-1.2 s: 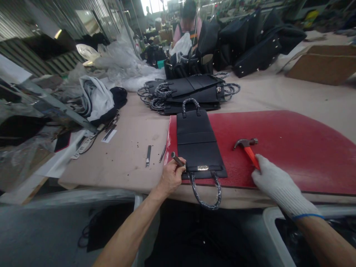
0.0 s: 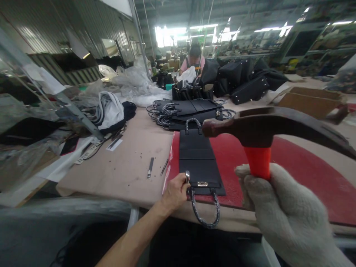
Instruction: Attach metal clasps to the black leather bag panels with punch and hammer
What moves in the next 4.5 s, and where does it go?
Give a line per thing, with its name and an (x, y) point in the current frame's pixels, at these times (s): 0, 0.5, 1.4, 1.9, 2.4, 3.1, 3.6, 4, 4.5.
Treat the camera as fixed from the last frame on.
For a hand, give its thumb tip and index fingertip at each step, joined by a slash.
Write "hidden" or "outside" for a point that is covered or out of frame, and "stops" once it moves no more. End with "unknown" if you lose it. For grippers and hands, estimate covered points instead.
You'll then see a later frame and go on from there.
claw hammer with orange and black handle: (260, 178) (226, 193) (265, 198) stops
two-pronged metal punch: (187, 176) (185, 178) (184, 183) (193, 173) (195, 174) (201, 181) (202, 183) stops
left hand: (187, 184)/(191, 183) (185, 185)/(190, 183) (184, 185)/(189, 183) (201, 179)/(202, 177) (203, 180)/(205, 177) (209, 185)/(212, 182) (209, 186)/(213, 182) (211, 187)/(214, 184) (211, 188)/(215, 184)
right hand: (238, 181)/(233, 181) (224, 191)/(229, 197) (219, 192)/(213, 180) (219, 195)/(213, 184) (223, 194)/(218, 182) (222, 196)/(218, 185) (222, 195)/(222, 194) stops

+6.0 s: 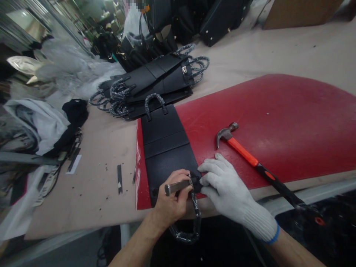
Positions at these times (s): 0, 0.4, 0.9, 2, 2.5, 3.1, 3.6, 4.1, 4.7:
claw hammer with orange and black handle: (260, 167) (260, 167) (260, 167) (260, 166) (259, 166) (281, 174) (277, 197) (270, 235) (252, 157)
two-pronged metal punch: (178, 186) (179, 191) (182, 190) (179, 192) (180, 189) (185, 186) (185, 183) (187, 180) (189, 182)
right hand: (204, 185)/(204, 187) (204, 186)/(205, 188) (205, 186)/(206, 188) (256, 167)/(259, 160) (253, 165)/(258, 161) (267, 165)/(255, 154) unknown

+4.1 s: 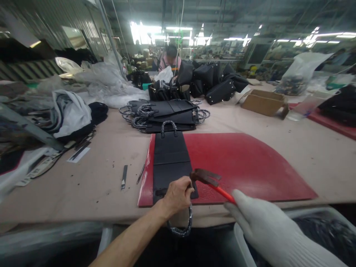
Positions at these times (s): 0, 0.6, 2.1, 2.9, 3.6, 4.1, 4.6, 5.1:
claw hammer with orange and black handle: (236, 202) (231, 179) stops
two-pronged metal punch: (192, 179) (193, 181) (113, 180) stops
right hand: (236, 203)/(238, 202) (214, 182)/(214, 173) unknown

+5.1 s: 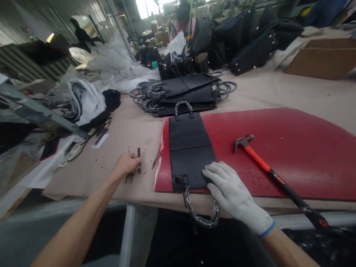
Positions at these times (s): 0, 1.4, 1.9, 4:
claw hammer with orange and black handle: (271, 171) (271, 171) (271, 171) (279, 179)
flat dark metal punch: (139, 159) (182, 173) (186, 176) (190, 171)
left hand: (142, 160)/(139, 164) (186, 176)/(186, 173) (187, 179)/(187, 176) (191, 174)/(197, 174)
right hand: (210, 183)/(203, 174) (210, 183)/(203, 173) (210, 183)/(203, 172) (275, 180)/(268, 184)

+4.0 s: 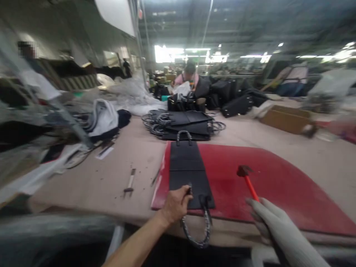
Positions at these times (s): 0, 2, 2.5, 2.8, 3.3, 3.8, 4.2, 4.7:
flat dark metal punch: (189, 189) hidden hidden (185, 194) (181, 191) (185, 193) (186, 193) (189, 193)
right hand: (252, 200)/(249, 205) (178, 146)/(180, 138) (201, 198)/(204, 184) (200, 203)/(205, 186) (199, 203)/(205, 186) unknown

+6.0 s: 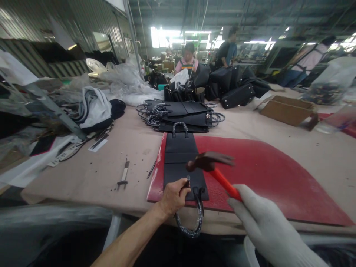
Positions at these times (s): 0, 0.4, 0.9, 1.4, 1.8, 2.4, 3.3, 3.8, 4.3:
claw hammer with orange and black handle: (236, 195) (226, 196) (240, 200) (237, 191) stops
flat dark metal punch: (188, 182) (188, 183) (188, 183) (188, 183) (175, 169) (145, 160) (146, 163) stops
thin round metal punch: (151, 171) (151, 171) (151, 171) (151, 171) (151, 171) (151, 171) (150, 162) (179, 178) (181, 179)
left hand: (187, 187)/(190, 187) (187, 188)/(190, 187) (187, 188)/(190, 188) (188, 187)/(190, 186) (179, 175)/(179, 173) (143, 163)/(143, 164) (155, 162)/(153, 162) (181, 176)/(180, 177) (180, 180)/(183, 181)
right hand: (231, 197)/(230, 200) (233, 194)/(233, 199) (234, 201)/(239, 208) (206, 189)/(206, 178) (192, 195)/(191, 178) stops

